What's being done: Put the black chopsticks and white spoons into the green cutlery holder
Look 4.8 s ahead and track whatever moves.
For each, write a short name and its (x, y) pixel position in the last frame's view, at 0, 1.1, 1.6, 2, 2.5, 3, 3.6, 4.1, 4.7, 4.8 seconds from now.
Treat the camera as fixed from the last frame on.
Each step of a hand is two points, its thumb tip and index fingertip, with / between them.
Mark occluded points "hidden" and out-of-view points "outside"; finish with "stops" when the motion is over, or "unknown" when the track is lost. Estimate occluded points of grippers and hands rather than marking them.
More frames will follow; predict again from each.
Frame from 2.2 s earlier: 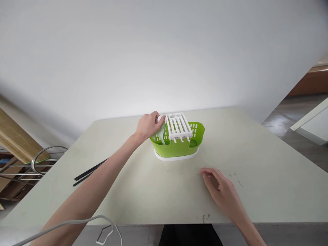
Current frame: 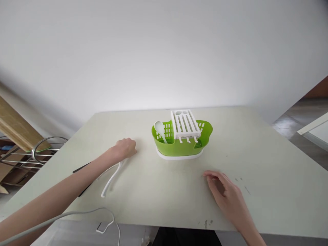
green cutlery holder: (181, 139) (181, 139) (181, 139) (181, 139) (181, 139) (181, 139) (181, 139) (181, 139) (148, 120) (140, 118)
pair of white spoons: (115, 174) (121, 179) (124, 179) (124, 179) (124, 179) (124, 179) (114, 177) (121, 164) stops
white spoon: (162, 134) (162, 134) (162, 134) (165, 134) (138, 115) (132, 184) (121, 179) stops
left hand: (135, 153)/(130, 155) (140, 144)/(131, 145) (161, 124)/(153, 121) (159, 123)/(159, 123) (125, 96)/(122, 96) (148, 164)/(146, 169) (140, 161)/(140, 163) (203, 144)/(204, 125) (141, 116)/(147, 107) (132, 114)/(138, 105)

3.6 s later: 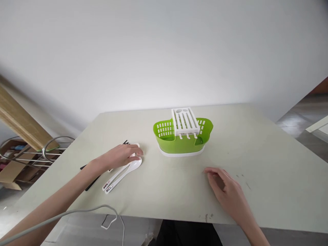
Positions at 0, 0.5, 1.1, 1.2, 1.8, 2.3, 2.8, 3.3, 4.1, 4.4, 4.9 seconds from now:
green cutlery holder: (183, 136) (183, 136) (149, 119) (141, 117) (123, 117) stops
pair of white spoons: (117, 172) (123, 162) stops
left hand: (142, 157)/(142, 159) (201, 140)/(202, 122) (143, 114)/(147, 106) (134, 113)/(139, 105) (135, 127)/(135, 114) (176, 172)/(177, 173) (177, 177)/(179, 178) stops

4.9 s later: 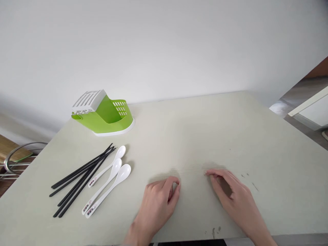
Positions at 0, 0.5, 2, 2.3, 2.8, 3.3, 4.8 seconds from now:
bunch of black chopsticks: (85, 175) (85, 175) (85, 175) (84, 177) (81, 176) (81, 170) (159, 171)
left hand: (176, 186)/(178, 187) (176, 185)/(178, 186) (77, 184)/(74, 171) (76, 198)/(74, 173) (72, 189)/(68, 188) (72, 182)/(72, 180) (132, 175)/(126, 164)

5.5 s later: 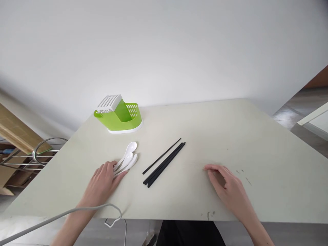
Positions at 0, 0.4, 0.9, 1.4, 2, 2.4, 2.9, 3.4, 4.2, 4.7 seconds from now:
green cutlery holder: (118, 116) (118, 116) (118, 116) (118, 116) (118, 116) (118, 116) (118, 116) (118, 116) (118, 116) (142, 112)
pair of white spoons: (125, 159) (127, 161) (168, 163) (210, 175) (209, 159) (208, 158) (214, 160) (217, 161) stops
white spoon: (125, 169) (124, 165) (161, 173) (221, 195) (209, 164) (208, 163) (213, 166) stops
left hand: (126, 171)/(119, 167) (124, 168)/(121, 173) (163, 172)/(162, 180) (207, 217)/(199, 187) (127, 179)/(123, 167) (125, 176)/(121, 165) (126, 174)/(122, 164) (115, 150)/(108, 137) (113, 117)/(108, 105) (141, 118)/(138, 100)
right hand: (209, 172)/(205, 171) (209, 172)/(204, 170) (181, 183)/(179, 168) (208, 158)/(192, 166) (201, 159)/(203, 153) (202, 158)/(206, 153) (206, 153)/(212, 155) (230, 150)/(231, 143) (258, 138)/(268, 128) (260, 138)/(265, 131)

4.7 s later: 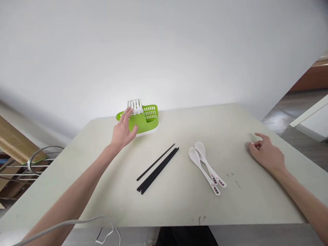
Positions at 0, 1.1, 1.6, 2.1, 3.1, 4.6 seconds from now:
green cutlery holder: (138, 120) (169, 126) stops
pair of black chopsticks: hidden hidden hidden hidden (153, 161) (171, 170)
left hand: (136, 126)/(134, 110) (154, 127)/(153, 113) (150, 165)/(151, 161) (143, 178)/(146, 168) (139, 176)/(140, 167) (170, 189)/(164, 188)
right hand: (250, 143)/(256, 135) (252, 144)/(252, 140) (252, 144)/(252, 142) (252, 145)/(253, 143) (252, 145)/(252, 143) (174, 147)/(168, 154)

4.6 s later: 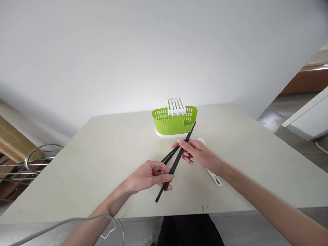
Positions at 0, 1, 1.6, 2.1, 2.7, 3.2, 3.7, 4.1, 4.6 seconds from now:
pair of black chopsticks: (176, 161) (172, 167) (175, 148) (174, 86) (165, 108) (170, 110) (159, 113) stops
left hand: (176, 178)/(169, 179) (174, 180)/(169, 181) (159, 148)/(162, 154) (138, 137)/(141, 144) (141, 139)/(143, 146) (142, 140)/(144, 147) (143, 140)/(145, 148) (144, 141)/(146, 148) (145, 142)/(146, 149)
right hand: (179, 139)/(172, 147) (169, 151)/(165, 162) (187, 123)/(195, 132) (171, 72)/(180, 79) (160, 101)/(169, 105) (164, 102)/(172, 106) (151, 106)/(158, 106) (152, 106)/(156, 106) (161, 97)/(160, 91)

